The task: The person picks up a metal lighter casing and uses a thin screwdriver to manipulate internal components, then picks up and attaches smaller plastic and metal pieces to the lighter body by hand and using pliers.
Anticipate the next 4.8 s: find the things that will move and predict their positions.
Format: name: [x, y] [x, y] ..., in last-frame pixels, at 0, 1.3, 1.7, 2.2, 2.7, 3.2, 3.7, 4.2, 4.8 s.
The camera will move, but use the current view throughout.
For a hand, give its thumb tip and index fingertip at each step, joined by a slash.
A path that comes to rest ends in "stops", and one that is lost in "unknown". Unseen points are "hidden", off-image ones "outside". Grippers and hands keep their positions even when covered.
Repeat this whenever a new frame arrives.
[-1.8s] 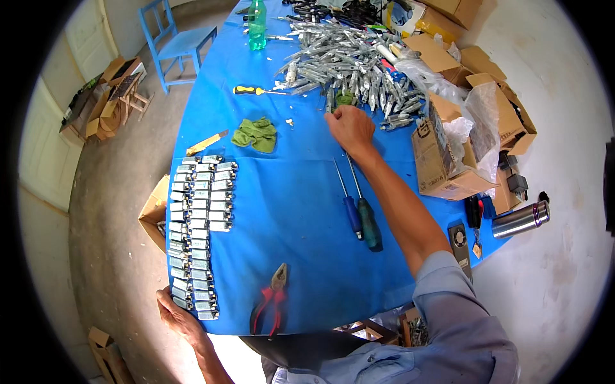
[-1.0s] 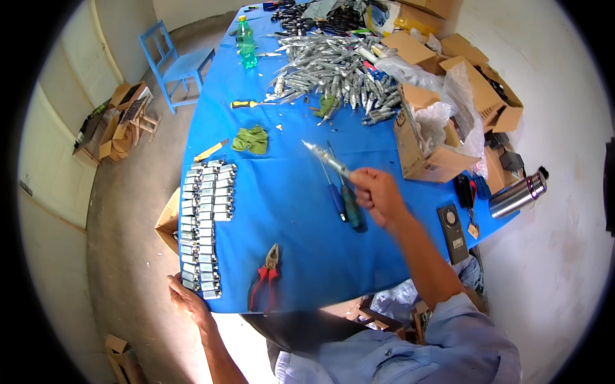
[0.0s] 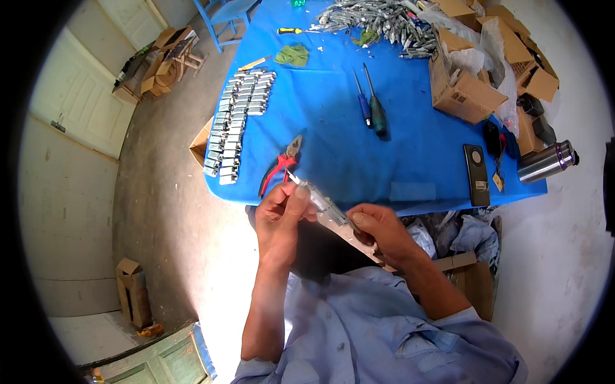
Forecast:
slim metal lighter casing: [325, 204] [343, 195] [355, 201] [358, 201] [357, 200] [362, 205] stops
left hand: [300, 189]/[307, 190] [296, 202]/[288, 195] [310, 208]/[303, 202] [322, 210]/[316, 206] [327, 211]/[321, 207] [336, 202]/[334, 186] [354, 229]/[352, 219] stops
right hand: [350, 222]/[344, 221] [349, 209]/[345, 205] [356, 216]/[357, 203] [362, 217]/[368, 203] [362, 214]/[369, 201] [367, 218]/[370, 205] [363, 213]/[360, 203] [361, 218]/[358, 204] [361, 220]/[357, 205]

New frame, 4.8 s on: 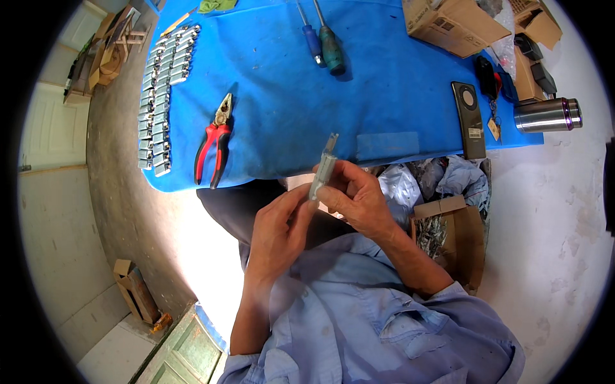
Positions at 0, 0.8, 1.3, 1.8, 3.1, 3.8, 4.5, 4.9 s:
slim metal lighter casing: [324, 171] [333, 174] [343, 179] [343, 182] [337, 177] [334, 173] stops
green-handled screwdriver: [326, 33] [326, 33] [326, 33] [327, 32] [273, 245] [268, 241] [266, 238] [261, 232]
left hand: [311, 203]/[312, 186] [330, 209]/[318, 196] [302, 131]/[289, 131] [351, 61]/[316, 54] [261, 272]/[247, 249] [255, 270]/[242, 248] [248, 270]/[242, 242] [246, 262]/[237, 241]
right hand: [322, 193]/[316, 170] [332, 193]/[319, 166] [348, 189]/[326, 174] [346, 186]/[327, 178] [341, 178]/[322, 183] [337, 175]/[322, 184] [329, 184]/[338, 184] [329, 187]/[341, 187]

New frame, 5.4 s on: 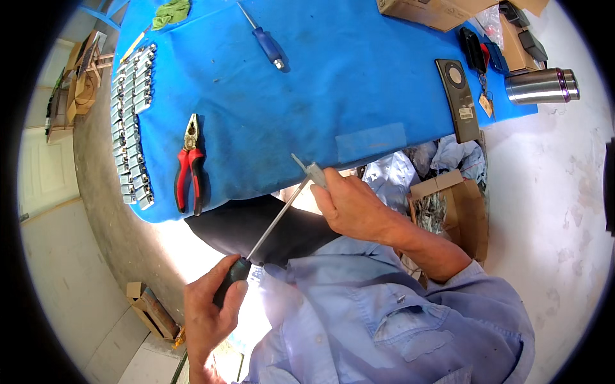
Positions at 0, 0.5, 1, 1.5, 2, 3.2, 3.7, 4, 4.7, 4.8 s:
green-handled screwdriver: [252, 253] [249, 251] [251, 248] [254, 250] [247, 246] [250, 241] [239, 244] stops
left hand: [243, 286]/[236, 262] [242, 279]/[236, 257] [245, 277]/[235, 254] [245, 275]/[245, 264] [237, 272]/[231, 251] [247, 258]/[235, 246] [237, 262]/[224, 250] [242, 265]/[228, 253] [241, 262]/[226, 249] [240, 262]/[225, 248]

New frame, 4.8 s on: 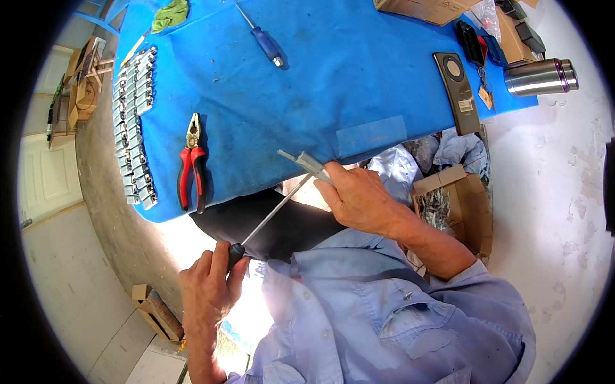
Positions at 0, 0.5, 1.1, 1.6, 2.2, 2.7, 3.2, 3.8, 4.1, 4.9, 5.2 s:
slim metal lighter casing: [313, 166] [314, 165] [315, 166] [319, 163] [319, 154] [321, 186] [344, 165] [334, 161] [332, 162] stops
green-handled screwdriver: [246, 241] [252, 240] [250, 236] [267, 231] [278, 229] [261, 252] [260, 260] [276, 249] [280, 245] [291, 248] [284, 243]
left hand: [243, 259]/[228, 245] [250, 253]/[241, 252] [248, 252]/[236, 247] [263, 240]/[264, 253] [273, 238]/[281, 250] [260, 267]/[253, 262] [262, 278]/[251, 270] [276, 265]/[269, 261] [281, 263]/[273, 256] [281, 259]/[298, 268] [284, 261]/[282, 260]
right hand: [320, 186]/[337, 184] [319, 185]/[335, 183] [319, 186]/[336, 185] [320, 181]/[333, 185] [319, 169]/[322, 188] [326, 183]/[309, 189] [341, 171]/[339, 155] [336, 166]/[341, 156] [333, 167]/[339, 159] [327, 171]/[332, 163] [328, 171]/[333, 161]

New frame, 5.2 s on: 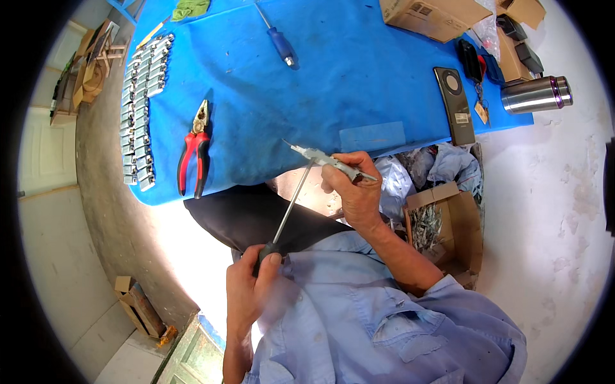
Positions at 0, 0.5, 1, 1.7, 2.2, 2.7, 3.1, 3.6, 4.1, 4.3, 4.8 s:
slim metal lighter casing: [329, 162] [327, 166] [335, 159] [335, 157] [337, 150] [331, 145] [326, 151] [340, 130] [329, 134] [327, 135] [324, 142]
green-handled screwdriver: [277, 238] [252, 237] [247, 203] [267, 229] [269, 238] [277, 236] [236, 228] [238, 233] [252, 223] [251, 218] [242, 218]
left hand: [275, 256]/[273, 256] [247, 267]/[234, 241] [226, 235]/[217, 212] [260, 257]/[247, 237] [267, 266]/[251, 247] [276, 264]/[260, 243] [228, 262]/[216, 234] [226, 266]/[213, 239] [246, 253]/[231, 229] [242, 248]/[227, 224] [237, 252]/[216, 225]
right hand: [327, 170]/[332, 161] [321, 177]/[329, 162] [330, 171]/[336, 156] [358, 162]/[354, 161] [342, 162]/[353, 142] [332, 155]/[342, 136] [328, 161]/[331, 143] [350, 134]/[351, 120] [339, 138]/[342, 124] [336, 141]/[339, 127] [331, 155]/[334, 133]

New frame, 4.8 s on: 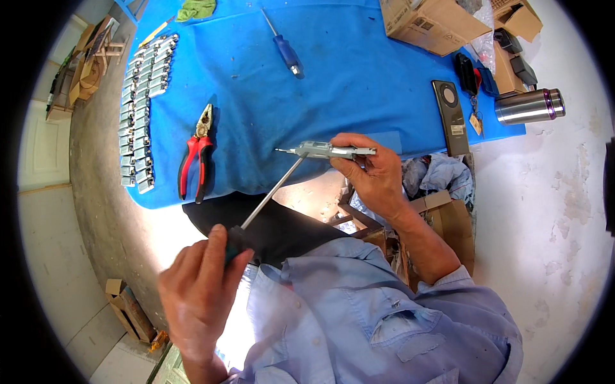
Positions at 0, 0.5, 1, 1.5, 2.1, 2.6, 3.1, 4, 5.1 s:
slim metal lighter casing: [326, 151] [323, 156] [330, 142] [328, 136] [323, 138] [329, 141] [326, 142] [321, 124] [326, 121]
green-handled screwdriver: [246, 225] [216, 181] [228, 197] [258, 219] [265, 220] [224, 163] [140, 213] [164, 169] [171, 169]
left hand: [240, 258]/[220, 231] [189, 205]/[182, 194] [211, 227]/[197, 200] [249, 251]/[238, 227] [253, 258]/[249, 231] [193, 195]/[190, 164] [146, 247]/[125, 226] [170, 196]/[156, 183] [183, 300]/[177, 295]
right hand: [332, 163]/[335, 142] [334, 170]/[332, 148] [339, 150]/[336, 130] [339, 142]/[341, 124] [335, 145]/[333, 129] [347, 146]/[347, 131] [342, 146]/[340, 131] [332, 133]/[332, 122] [353, 120]/[351, 110]

